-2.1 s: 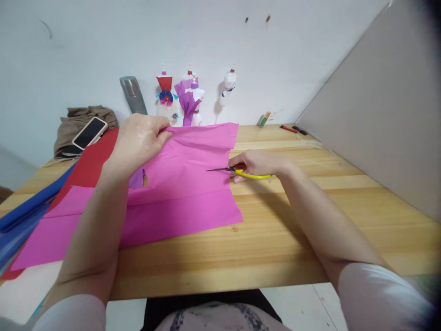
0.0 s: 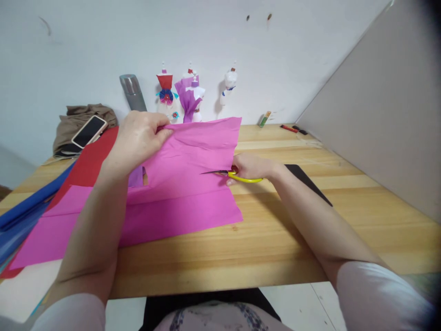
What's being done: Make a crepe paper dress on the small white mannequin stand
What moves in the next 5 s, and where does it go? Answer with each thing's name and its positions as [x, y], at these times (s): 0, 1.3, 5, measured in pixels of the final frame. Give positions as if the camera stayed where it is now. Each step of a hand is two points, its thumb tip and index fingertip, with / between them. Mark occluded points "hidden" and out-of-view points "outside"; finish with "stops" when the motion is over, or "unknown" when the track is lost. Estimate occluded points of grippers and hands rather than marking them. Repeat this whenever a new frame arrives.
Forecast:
scissors with yellow and red handles: [232, 174] [229, 175] [223, 179]
long pink crepe paper sheet: [152, 202] [151, 203] [143, 208]
right hand: [222, 186]/[229, 179] [221, 184]/[226, 179] [211, 183]/[210, 180]

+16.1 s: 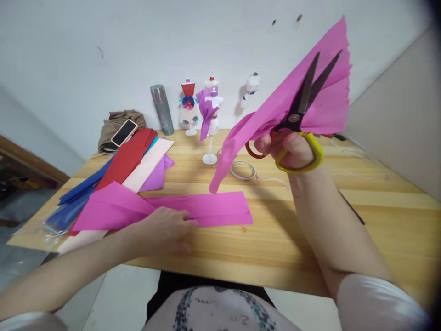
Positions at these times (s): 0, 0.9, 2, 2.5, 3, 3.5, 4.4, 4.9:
scissors with yellow and red handles: [292, 125] [295, 120] [225, 179] [215, 185] [209, 190] [198, 185] stops
long pink crepe paper sheet: [157, 204] [111, 193] [97, 194] stops
small pink crepe paper piece: [289, 99] [283, 104] [192, 185] [172, 168] [182, 191] [194, 237] [188, 243] [188, 243]
white tape roll: [243, 170] [243, 170] [243, 170] [243, 170] [243, 170] [222, 176] stops
left hand: [184, 233]/[191, 224] [132, 177]/[135, 179] [190, 161]/[188, 159] [169, 161]/[172, 160] [186, 191]/[186, 193] [191, 242]/[199, 240] [215, 204]/[214, 198] [214, 201]/[213, 199]
right hand: [286, 136]/[268, 143] [296, 130]/[268, 146] [219, 194]/[219, 187] [220, 191]/[212, 181] [208, 190]/[200, 188] [230, 171]/[222, 172] [235, 187]/[236, 187] [234, 185]/[234, 188]

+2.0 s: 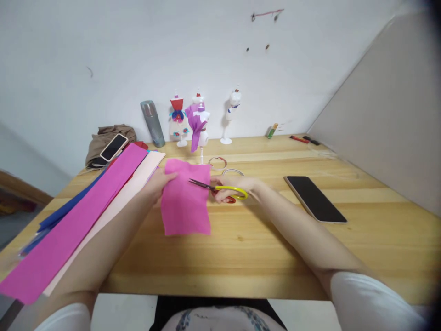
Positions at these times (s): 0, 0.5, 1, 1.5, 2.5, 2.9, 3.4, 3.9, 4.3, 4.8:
scissors with yellow and red handles: [218, 190] [209, 196] [204, 202] [193, 198] [194, 195] [194, 195] [192, 188] [187, 184] [187, 183] [180, 176]
small pink crepe paper piece: [186, 198] [166, 183] [177, 206] [192, 253] [186, 261] stops
white tape roll: [232, 173] [232, 173] [232, 173] [218, 187] [216, 187] [214, 185] [217, 181] [220, 177] [222, 174] [220, 172]
left hand: [183, 173]/[181, 171] [162, 175]/[165, 173] [181, 205]/[180, 206] [189, 259]/[197, 255] [211, 215]/[209, 209] [209, 212]/[208, 210] [205, 204]/[203, 202] [197, 195]/[197, 198] [197, 196]/[197, 198] [182, 187]/[186, 188]
right hand: [214, 204]/[213, 197] [215, 201]/[206, 192] [203, 201]/[195, 199] [223, 180]/[215, 182] [229, 196]/[230, 196] [227, 195]/[228, 197] unknown

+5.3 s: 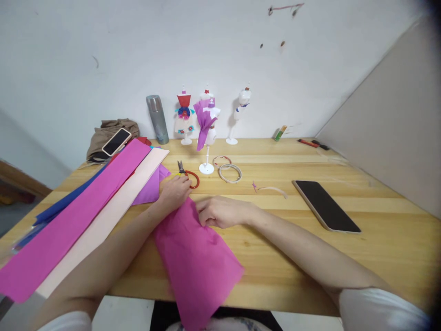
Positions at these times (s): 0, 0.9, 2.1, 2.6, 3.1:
small pink crepe paper piece: [196, 260] hidden [201, 210] [201, 201] [198, 182]
left hand: [189, 186]/[188, 188] [202, 176]/[211, 195] [189, 185]/[187, 185] [182, 182]/[179, 180] [175, 170]/[178, 168]

